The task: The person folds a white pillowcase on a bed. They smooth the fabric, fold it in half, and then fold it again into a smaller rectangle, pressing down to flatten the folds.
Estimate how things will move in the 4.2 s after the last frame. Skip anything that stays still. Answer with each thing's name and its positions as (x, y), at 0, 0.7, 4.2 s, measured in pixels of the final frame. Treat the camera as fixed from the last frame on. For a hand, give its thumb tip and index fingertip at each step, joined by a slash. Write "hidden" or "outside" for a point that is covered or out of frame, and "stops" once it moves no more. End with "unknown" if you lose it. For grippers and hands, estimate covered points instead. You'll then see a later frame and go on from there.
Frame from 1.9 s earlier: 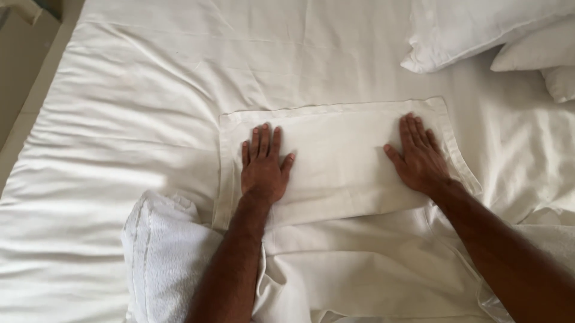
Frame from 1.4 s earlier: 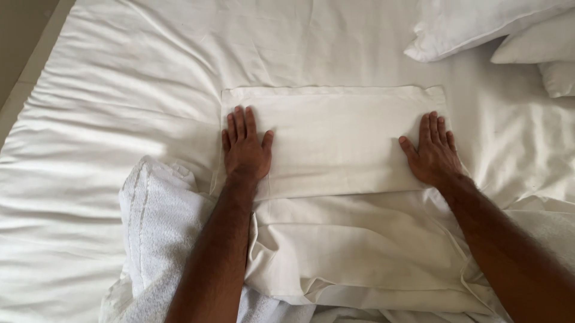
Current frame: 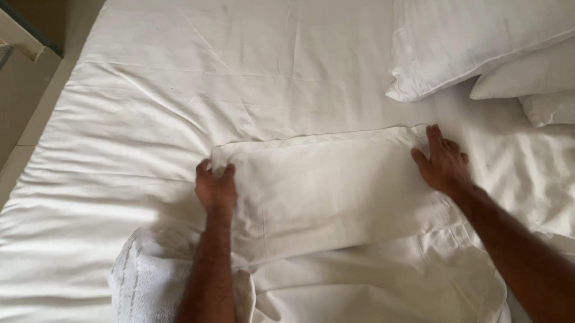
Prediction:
white pillowcase: (346, 215) (349, 265) (328, 195)
left hand: (231, 165)/(207, 160) (247, 261)/(247, 261) unknown
right hand: (414, 150)/(433, 127) (475, 223)/(469, 205) (513, 170)/(505, 169)

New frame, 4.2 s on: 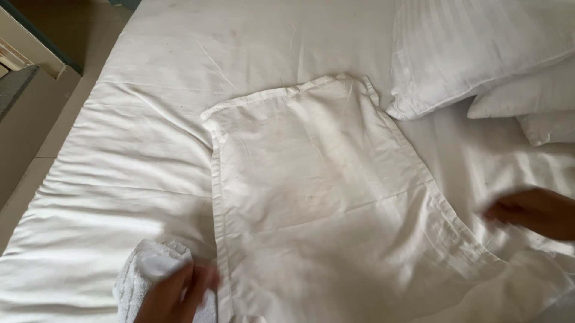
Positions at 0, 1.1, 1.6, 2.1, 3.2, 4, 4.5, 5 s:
white pillowcase: (332, 215) (340, 202) (345, 123) (340, 126) (332, 112) (326, 189) (328, 182) (320, 184)
right hand: (510, 197)/(504, 196) (515, 110)/(512, 113) unknown

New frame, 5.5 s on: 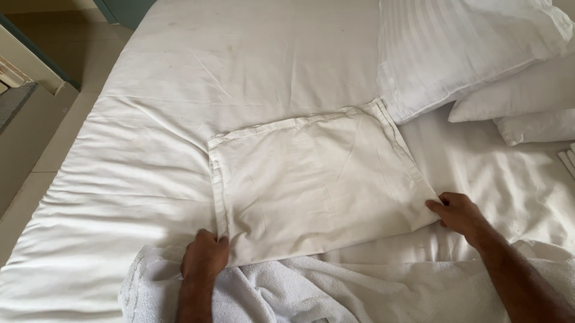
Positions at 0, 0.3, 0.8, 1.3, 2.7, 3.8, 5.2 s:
white pillowcase: (319, 187) (319, 191) (321, 206) (313, 195) (315, 189) (321, 202) (317, 203)
left hand: (226, 237)/(207, 243) (210, 239)/(203, 241) (236, 220)/(220, 204) (259, 187)/(244, 164) (263, 160)/(253, 138) (258, 207)/(239, 185) (254, 221)/(225, 206)
right hand: (427, 201)/(436, 212) (439, 205)/(445, 213) (421, 197)/(433, 183) (378, 175)/(388, 151) (362, 134)/(370, 117) (374, 191)/(389, 165) (381, 206)/(407, 185)

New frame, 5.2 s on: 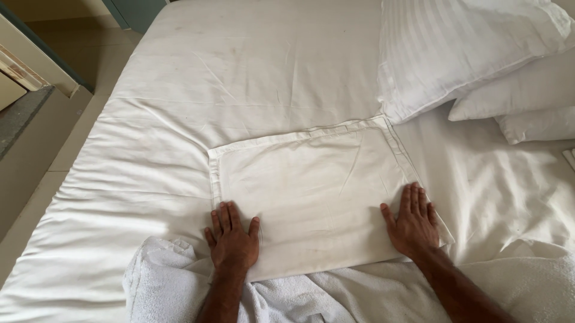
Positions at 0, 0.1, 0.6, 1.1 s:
left hand: (256, 219)/(228, 203) (255, 220)/(223, 206) (280, 234)/(263, 209) (300, 215)/(282, 190)
right hand: (383, 206)/(410, 185) (387, 204)/(416, 186) (388, 223)/(414, 201) (384, 219)/(407, 196)

